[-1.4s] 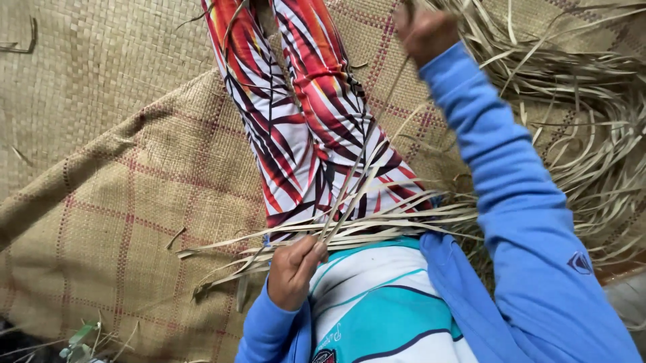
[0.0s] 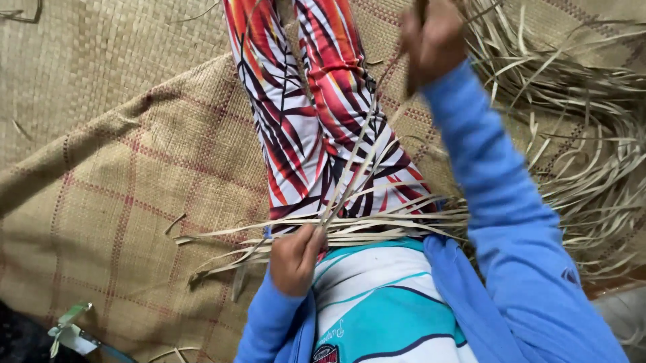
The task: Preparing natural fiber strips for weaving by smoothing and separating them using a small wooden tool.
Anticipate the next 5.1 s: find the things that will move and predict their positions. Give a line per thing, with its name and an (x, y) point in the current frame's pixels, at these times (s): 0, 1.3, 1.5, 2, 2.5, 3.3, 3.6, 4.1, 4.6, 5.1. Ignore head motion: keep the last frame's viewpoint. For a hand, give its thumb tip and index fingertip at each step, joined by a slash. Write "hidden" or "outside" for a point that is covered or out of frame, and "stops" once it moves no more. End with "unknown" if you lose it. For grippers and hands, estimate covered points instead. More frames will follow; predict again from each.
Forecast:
small flat wooden tool: hidden (325, 191) (359, 95) (389, 126) (371, 170) (320, 147) (352, 102) (435, 103) (443, 177) (424, 205)
single long folded fiber strip: (363, 141) (384, 122) (364, 176) (343, 154) (350, 142) (367, 125) (347, 182) (352, 138) (398, 183) (365, 145)
left hand: (322, 235)/(324, 248) (336, 210)/(334, 223) (353, 226)/(346, 242) (328, 223)/(332, 240) (334, 210)/(337, 227) (340, 187)/(342, 200) (334, 233)/(338, 238) (320, 206)/(332, 208) (349, 221)/(351, 228) (331, 210)/(340, 219)

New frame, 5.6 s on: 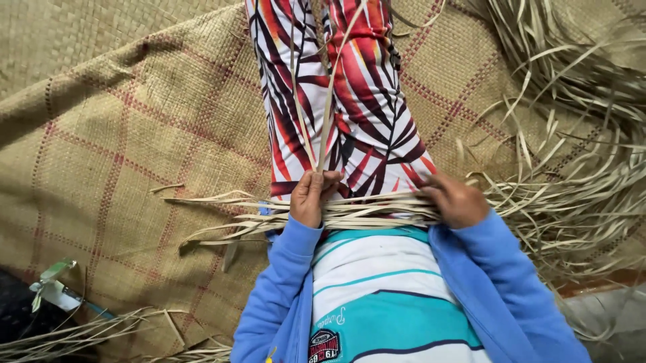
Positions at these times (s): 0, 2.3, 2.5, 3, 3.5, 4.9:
small flat wooden tool: (428, 188) (470, 57) (524, 61) (453, 92) (435, 34) (393, 204)
single long folded fiber strip: (329, 101) (254, 121) (242, 117) (247, 107) (262, 104) (244, 144)
small bundle of fiber strips: (351, 212) (351, 212) (351, 212) (351, 212) (351, 212) (324, 204)
left hand: (317, 173)/(332, 176) (269, 169)/(281, 167) (262, 171)/(268, 161) (266, 164)/(273, 155) (267, 167)/(278, 161) (261, 209)/(263, 207)
right hand: (423, 192)/(423, 178) (439, 70)/(436, 64) (483, 76)/(479, 54) (437, 88)/(430, 72) (414, 52)/(404, 31) (409, 212)/(392, 193)

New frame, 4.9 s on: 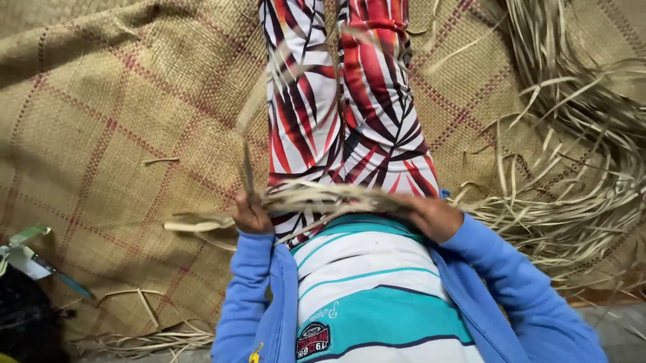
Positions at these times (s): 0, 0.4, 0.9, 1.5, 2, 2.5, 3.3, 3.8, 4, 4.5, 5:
small flat wooden tool: (392, 205) (419, 135) (446, 165) (470, 161) (356, 116) (387, 38) (631, 62) (377, 151) (346, 144) (437, 170) (473, 180)
single long folded fiber strip: (245, 126) (271, 56) (323, 96) (358, 93) (361, 49) (377, 109) (400, 83) outside (385, 45) (404, 8) outside
small bundle of fiber strips: (323, 198) (315, 122) (328, 117) stops
left hand: (256, 195)/(258, 194) (233, 113)/(235, 111) (284, 155)/(294, 161) (319, 142)/(325, 148) (367, 136)/(358, 144) (375, 138)/(376, 148) (336, 138)/(335, 145) (345, 162)/(341, 165) (335, 166)/(333, 172) (355, 93)/(356, 96) (328, 82)/(336, 94)
right hand: (406, 215)/(392, 194) (427, 155)/(419, 124) (431, 176)/(420, 170) (446, 164)/(409, 166) (344, 110)/(349, 101) (368, 54)/(382, 62) (597, 42)/(567, 21) (369, 158)/(379, 152) (351, 143)/(361, 139) (469, 113)/(470, 90) (466, 183)/(470, 184)

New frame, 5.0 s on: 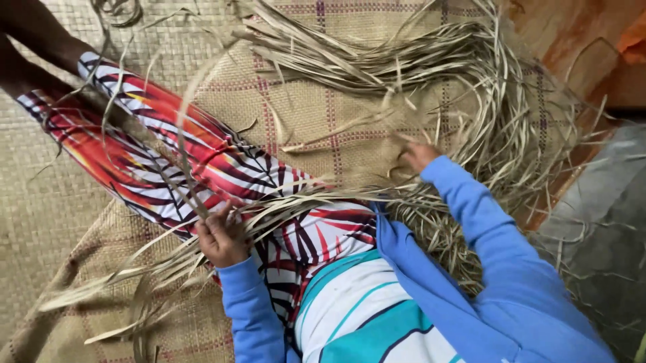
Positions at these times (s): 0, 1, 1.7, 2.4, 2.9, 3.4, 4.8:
small flat wooden tool: (404, 149) (323, 57) (217, 248) outside (219, 218) (238, 99) (240, 88)
single long folded fiber strip: (182, 136) (90, 284) (277, 170) (239, 200) (221, 240) (242, 223) (257, 207)
left hand: (204, 216)/(219, 215) (167, 287)/(157, 285) (250, 229)/(248, 242) (221, 349)/(235, 349) (240, 251)/(241, 258) (215, 316)/(230, 322) (244, 299)/(259, 301)
right hand: (400, 157)/(406, 153) (304, 67)/(307, 57) (209, 261)/(220, 232) outside/(236, 14) (205, 235)/(216, 237) (216, 113)/(243, 116) (226, 101)/(244, 108)

